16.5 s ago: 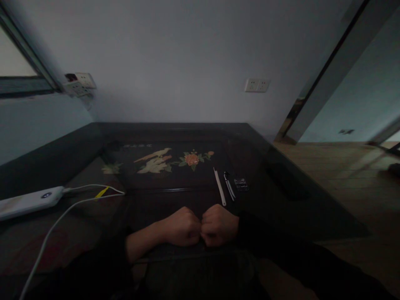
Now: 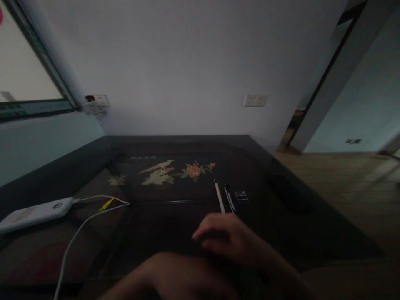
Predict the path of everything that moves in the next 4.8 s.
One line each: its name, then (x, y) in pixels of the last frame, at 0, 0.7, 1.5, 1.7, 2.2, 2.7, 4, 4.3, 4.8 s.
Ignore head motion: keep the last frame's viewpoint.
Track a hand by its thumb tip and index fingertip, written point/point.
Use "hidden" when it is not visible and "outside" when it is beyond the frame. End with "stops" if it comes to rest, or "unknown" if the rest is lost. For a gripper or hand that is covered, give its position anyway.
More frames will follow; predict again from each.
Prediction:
slim metal ruler: (219, 198) (220, 200) (204, 200) (201, 201) (180, 197) (177, 198) stops
black and silver drawing compass: (229, 197) (229, 197) (229, 197) (229, 197) (229, 197) (230, 200) (196, 195) (194, 197) (190, 197)
left hand: (224, 288)/(236, 287) (197, 193)/(200, 192) (198, 188)/(199, 194) (197, 187)/(195, 194) (183, 183)/(181, 190) (180, 185)/(177, 188) (196, 187)/(191, 195) (194, 189)/(190, 196) (191, 190)/(186, 194)
right hand: (201, 248)/(191, 241) (215, 196)/(216, 190) (202, 198)/(200, 196) (199, 198)/(200, 198) (223, 194)/(226, 193) (228, 198)/(225, 194) (194, 194)/(196, 188) (203, 192)/(206, 191) (237, 206)/(236, 192)

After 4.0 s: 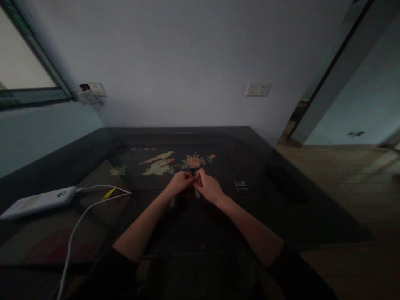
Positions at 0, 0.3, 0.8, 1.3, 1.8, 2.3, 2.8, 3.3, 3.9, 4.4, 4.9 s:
slim metal ruler: (176, 188) (176, 188) (176, 188) (176, 188) (175, 188) (182, 190) stops
small clear plastic case: (241, 187) (241, 187) (238, 185) (215, 184) (207, 184) hidden hidden hidden hidden hidden (207, 186)
left hand: (196, 177)/(191, 185) (194, 179)/(190, 185) (191, 180)/(187, 184) (185, 175)/(181, 178) (182, 180)/(180, 178) (186, 182)/(185, 181) (192, 183)/(189, 182) (189, 182)/(189, 182) (187, 179)/(185, 177) (186, 182)/(185, 180) (195, 182)/(192, 181)
right hand: (194, 184)/(196, 178) (203, 182)/(206, 182) (237, 195)/(235, 182) (213, 193)/(212, 183) (203, 191)/(202, 181) (193, 195)/(186, 189) (195, 196)/(190, 189) (196, 195)/(191, 189) (197, 196)/(190, 192) (196, 196)/(190, 192) (205, 182)/(204, 175)

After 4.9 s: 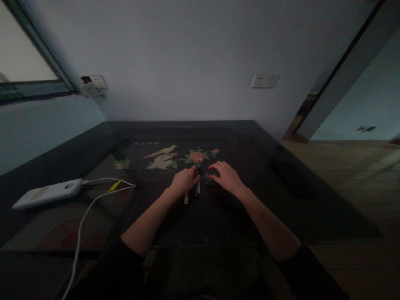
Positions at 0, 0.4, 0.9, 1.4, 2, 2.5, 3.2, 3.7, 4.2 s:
left hand: (199, 176)/(196, 176) (201, 181)/(200, 178) (201, 181)/(200, 178) (191, 165)/(186, 170) (181, 163)/(176, 167) stops
right hand: (210, 177)/(208, 169) (208, 186)/(210, 177) (209, 188)/(209, 179) (208, 185)/(208, 175) (227, 165)/(233, 168) (227, 166)/(231, 168) stops

